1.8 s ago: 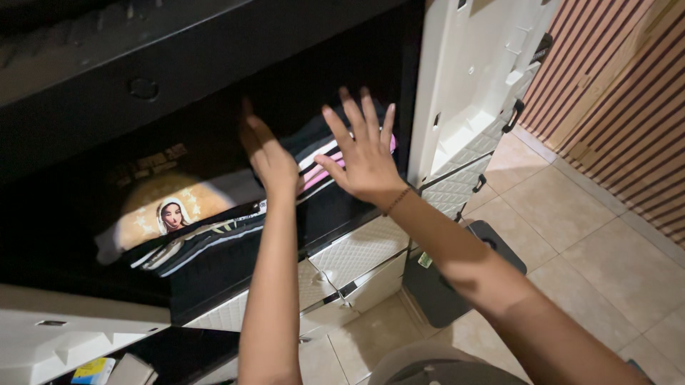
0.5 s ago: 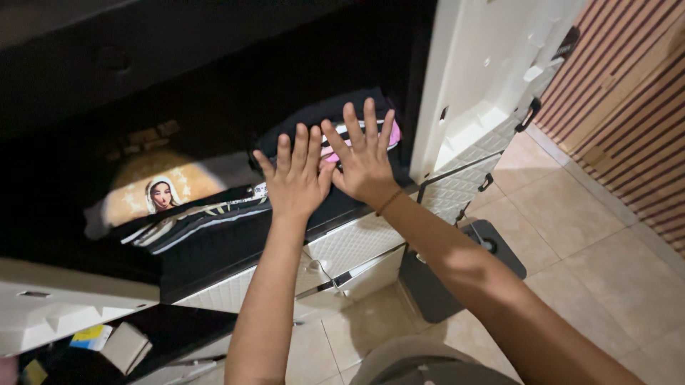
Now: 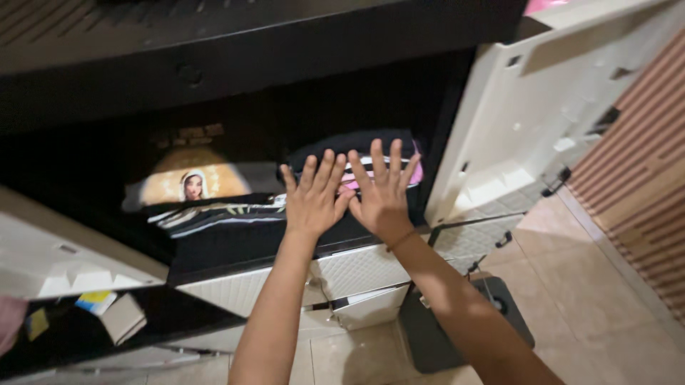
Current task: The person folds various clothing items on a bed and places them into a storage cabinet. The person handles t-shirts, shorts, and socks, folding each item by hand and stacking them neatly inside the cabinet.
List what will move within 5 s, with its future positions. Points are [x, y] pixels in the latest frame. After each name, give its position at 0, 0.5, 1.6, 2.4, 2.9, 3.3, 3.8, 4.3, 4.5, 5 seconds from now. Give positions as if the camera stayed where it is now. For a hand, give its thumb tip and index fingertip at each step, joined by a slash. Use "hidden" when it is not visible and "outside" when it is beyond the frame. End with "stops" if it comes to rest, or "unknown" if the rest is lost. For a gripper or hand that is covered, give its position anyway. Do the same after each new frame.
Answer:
left hand: [353, 187]/[342, 154] [341, 232]/[330, 202] outside outside outside outside outside outside outside outside
right hand: [348, 195]/[352, 154] [345, 187]/[356, 149] outside outside outside outside outside outside outside outside

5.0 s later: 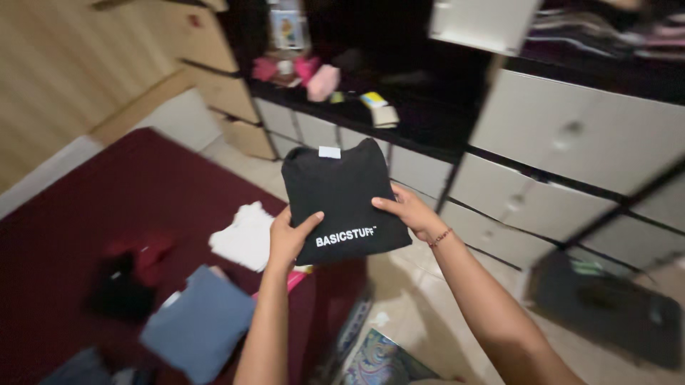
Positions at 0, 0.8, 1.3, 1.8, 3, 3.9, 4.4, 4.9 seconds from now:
black folded BASICSTUFF t-shirt: [342, 203] [601, 174] [625, 105] [675, 13] outside outside outside outside
left hand: [318, 215]/[314, 209] [568, 180]/[559, 167] [594, 108]/[588, 98] [629, 25]/[633, 13] outside outside outside [684, 57]/outside
right hand: [374, 202]/[368, 190] [645, 194]/[638, 167] [663, 128]/[661, 106] outside outside outside outside outside

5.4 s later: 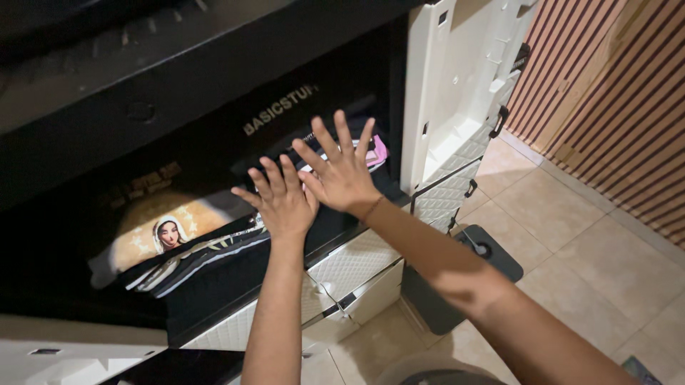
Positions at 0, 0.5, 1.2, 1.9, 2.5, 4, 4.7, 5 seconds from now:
left hand: [307, 176]/[281, 157] [302, 186]/[278, 166] [303, 191]/[274, 164] [305, 190]/[273, 167] [319, 171]/[274, 137] outside outside outside
right hand: [301, 175]/[295, 140] [316, 179]/[314, 136] [304, 172]/[288, 144] [305, 185]/[295, 145] [323, 206]/[315, 158] [250, 371]/[232, 316] outside outside

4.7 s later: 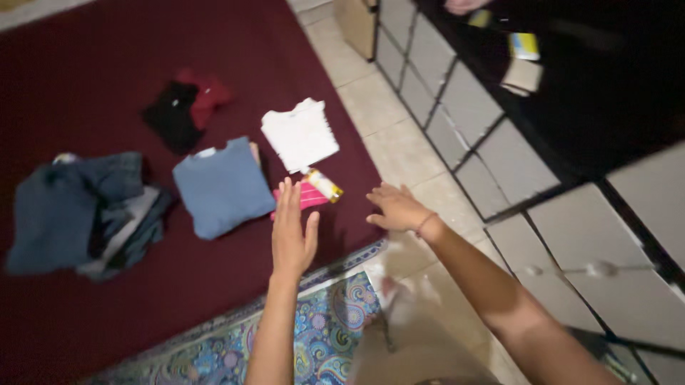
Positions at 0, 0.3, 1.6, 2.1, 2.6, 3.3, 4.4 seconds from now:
pink checked cloth: [306, 196] [306, 196] [529, 192] outside outside outside outside
left hand: [316, 213]/[297, 183] [292, 222]/[272, 197] [527, 176]/[537, 126] outside outside outside outside
right hand: [370, 220]/[370, 195] [318, 238]/[320, 225] [534, 188]/[543, 154] outside outside outside outside

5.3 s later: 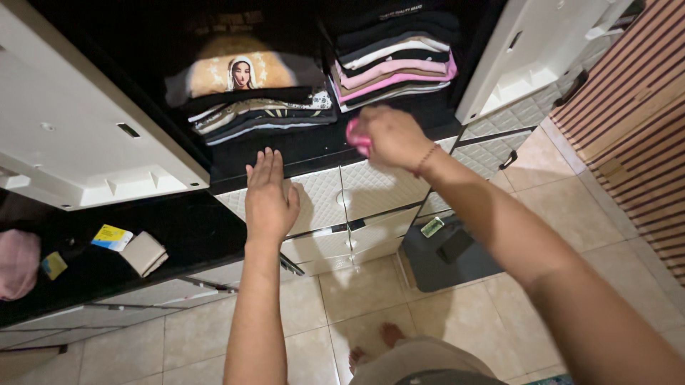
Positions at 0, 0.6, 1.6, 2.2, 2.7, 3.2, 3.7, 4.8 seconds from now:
pink checked cloth: [360, 136] [365, 125] [420, 114] [423, 108] [344, 160] [250, 157] [216, 202] [349, 141]
left hand: [290, 184]/[274, 150] [291, 188]/[275, 153] [294, 190]/[277, 151] [290, 187]/[277, 154] [271, 213]/[253, 179] [226, 266]/[197, 237] [219, 283]/[197, 250] [306, 222]/[292, 186]
right hand: [367, 142]/[357, 140] [367, 142]/[355, 135] [412, 127]/[408, 115] [416, 140]/[407, 119] [353, 150]/[346, 138] [254, 171]/[240, 160] [225, 189]/[208, 187] [340, 157]/[331, 142]

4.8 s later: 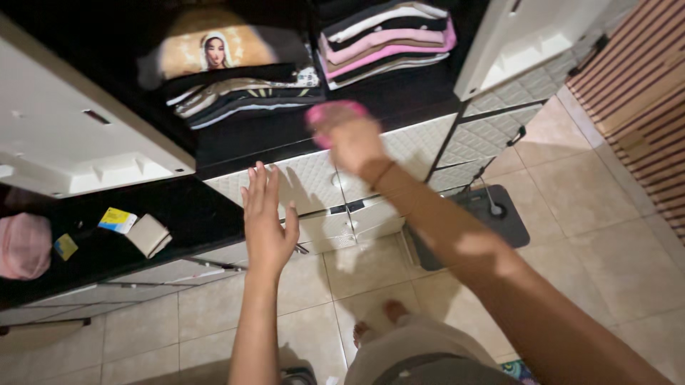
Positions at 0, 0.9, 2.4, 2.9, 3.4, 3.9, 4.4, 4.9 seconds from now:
pink checked cloth: [334, 119] [288, 157] [262, 126] [384, 108] [328, 150] [310, 121] [239, 190] [210, 147]
left hand: [290, 205]/[273, 168] [240, 243]/[214, 215] [212, 270]/[188, 244] [248, 240]/[232, 211] [255, 240]/[241, 210] [238, 256]/[221, 228] [214, 266]/[188, 242] [227, 261]/[201, 236]
right hand: [325, 137]/[315, 121] [295, 163]/[275, 150] [272, 143]/[266, 133] [379, 95]/[379, 88] [341, 153]/[334, 143] [313, 119]/[305, 109] [220, 176]/[216, 174] [214, 154]/[208, 148]

